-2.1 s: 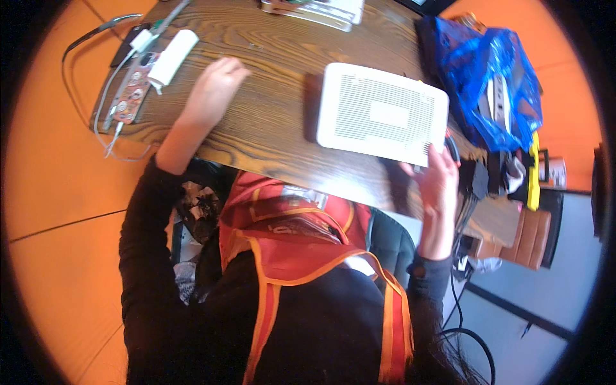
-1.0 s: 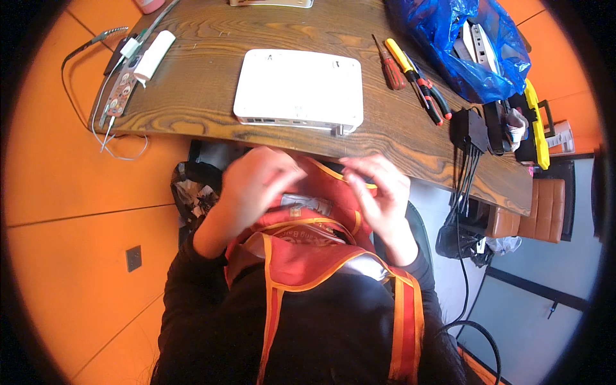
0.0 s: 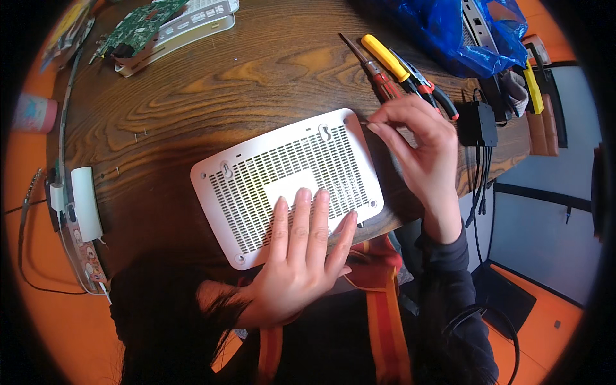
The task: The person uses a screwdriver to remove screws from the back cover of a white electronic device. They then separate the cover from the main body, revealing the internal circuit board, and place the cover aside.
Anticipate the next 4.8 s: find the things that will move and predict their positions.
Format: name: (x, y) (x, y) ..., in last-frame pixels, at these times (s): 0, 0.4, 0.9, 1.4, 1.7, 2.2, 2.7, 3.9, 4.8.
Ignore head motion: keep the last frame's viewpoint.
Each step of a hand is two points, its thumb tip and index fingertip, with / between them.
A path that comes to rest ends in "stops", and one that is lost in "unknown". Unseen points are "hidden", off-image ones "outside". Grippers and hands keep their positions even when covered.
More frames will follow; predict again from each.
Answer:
white vented router: (287, 189) (291, 191) (290, 191) (289, 189) (288, 189) (287, 188) (291, 187) (293, 205) (291, 205)
yellow-handled screwdriver: (401, 76) (401, 76) (401, 76) (401, 76) (401, 76) (404, 78) (388, 80) (439, 85) (427, 99)
red-handled screwdriver: (377, 75) (377, 75) (377, 75) (377, 75) (377, 73) (355, 81) stops
small metal screw: (367, 123) (348, 120) (344, 119) (346, 123) (346, 123) (346, 123) (346, 123) (320, 114) (314, 118)
left hand: (345, 260)/(352, 212) (336, 270)/(355, 213) (341, 255)/(352, 212) (336, 256)/(350, 215) (332, 266)/(350, 216) (328, 265)/(349, 216) (336, 251)/(350, 212) (330, 258)/(356, 232) (328, 261)/(349, 234)
right hand: (377, 126)/(378, 118) (363, 126)/(355, 116) (359, 124)/(349, 113) (439, 99)/(432, 87) (409, 117)/(373, 92) (424, 109)/(414, 96) (397, 77)/(405, 58) (465, 83)/(517, 34) (503, 134)/(551, 63)

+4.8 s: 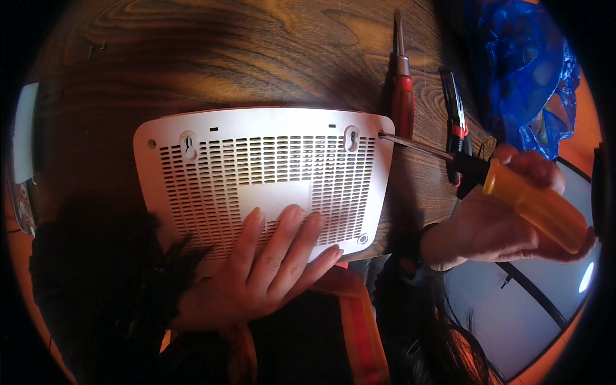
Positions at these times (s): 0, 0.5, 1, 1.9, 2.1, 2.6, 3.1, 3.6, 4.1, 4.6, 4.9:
white vented router: (269, 189) (282, 195) (282, 193) (276, 197) (277, 195) (274, 191) (277, 186) (282, 188) (283, 189) (274, 182) (272, 183)
yellow-handled screwdriver: (493, 179) (501, 187) (497, 184) (496, 190) (499, 183) (497, 175) (494, 156) (494, 172) (494, 165) (486, 159) (482, 151)
small metal screw: (381, 135) (412, 153) (399, 148) (392, 162) (396, 161) (399, 153) (403, 158) (415, 167) (411, 168) (392, 139) (379, 135)
left hand: (289, 262)/(325, 246) (303, 266)/(339, 251) (305, 265)/(344, 246) (299, 272)/(337, 253) (300, 270)/(338, 253) (299, 268)/(336, 249) (308, 263)/(343, 244) (306, 263)/(346, 247) (308, 265)/(340, 246) (300, 260)/(331, 239) (296, 257)/(330, 240)

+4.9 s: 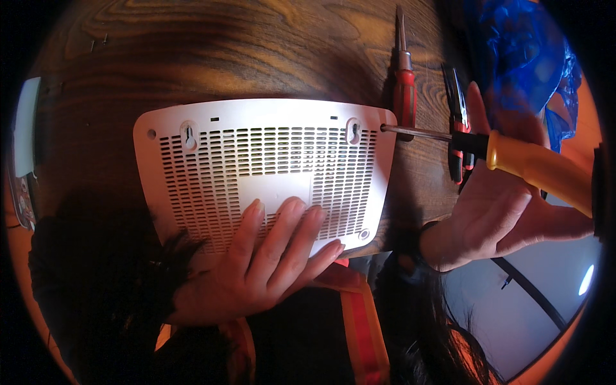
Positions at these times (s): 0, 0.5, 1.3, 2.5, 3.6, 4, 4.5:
white vented router: (269, 181) (281, 188) (294, 153) (296, 158) stops
yellow-handled screwdriver: (495, 150) (494, 182) (513, 130) (439, 109) (447, 129) (466, 194) (494, 126)
small metal screw: (384, 127) (396, 138) hidden hidden hidden hidden hidden
small metal screw: (93, 44) (93, 44) hidden (112, 36) (285, 197) (286, 190) (352, 81)
left hand: (293, 259)/(329, 242) (301, 259)/(344, 247) (333, 262)/(364, 228) (101, 35)/(98, 24) (260, 174)/(262, 160) (262, 174)/(259, 161) (304, 300)/(318, 259)
right hand: (519, 200)/(573, 168) (490, 218)/(492, 140) (530, 149)/(560, 136) (476, 108)/(501, 78) (489, 149)/(518, 96) (491, 225)/(562, 204) (518, 149)/(541, 136)

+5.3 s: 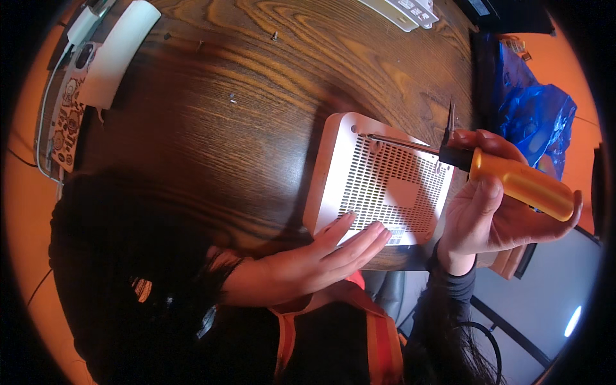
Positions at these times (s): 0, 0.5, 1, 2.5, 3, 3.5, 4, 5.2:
yellow-handled screwdriver: (477, 165) (459, 128) (462, 143) (454, 136) (453, 138) (450, 132) (449, 131) (444, 133)
small metal screw: (369, 137) (356, 131) (349, 138) stops
left hand: (334, 264)/(372, 251) (333, 270)/(376, 252) (342, 276)/(382, 254) (341, 277)/(381, 256) (346, 274)/(383, 255) (346, 270)/(383, 253) (343, 271)/(381, 254) (340, 261)/(378, 251)
right hand: (523, 187)/(573, 170) (507, 131)/(565, 103) (514, 163)/(588, 138) unknown

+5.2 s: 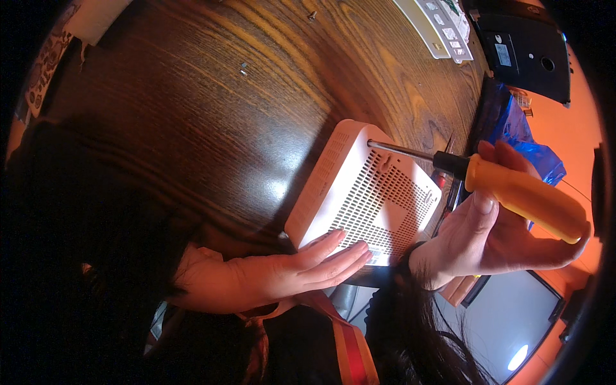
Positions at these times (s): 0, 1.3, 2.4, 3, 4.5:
yellow-handled screwdriver: (474, 173) (469, 177) (477, 142) (492, 149) (490, 145)
small metal screw: (313, 16) (313, 16) (314, 18) (372, 88) (367, 94)
left hand: (312, 266)/(354, 262) (309, 274)/(355, 261) (308, 11)/(322, 5) (345, 77)/(348, 76) (348, 87)/(352, 83)
right hand: (483, 179)/(585, 187) (477, 189)/(579, 195) (494, 149)/(538, 155) (508, 162)/(546, 176) (502, 155)/(550, 175)

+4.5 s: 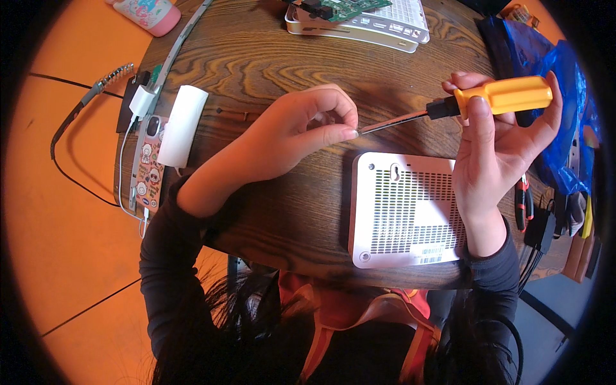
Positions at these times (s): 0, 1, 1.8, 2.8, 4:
white vented router: (414, 210) (414, 210) (421, 208) (427, 211) hidden
yellow-handled screwdriver: (462, 104) (468, 101) (531, 278) (524, 259) (528, 247)
small metal screw: (359, 132) (362, 127) (492, 255) stops
left hand: (342, 136)/(340, 133) (340, 110)/(354, 104) (344, 268)/(392, 178) (347, 273)/(402, 171) unknown
right hand: (477, 103)/(544, 73) (490, 105)/(561, 86) unknown

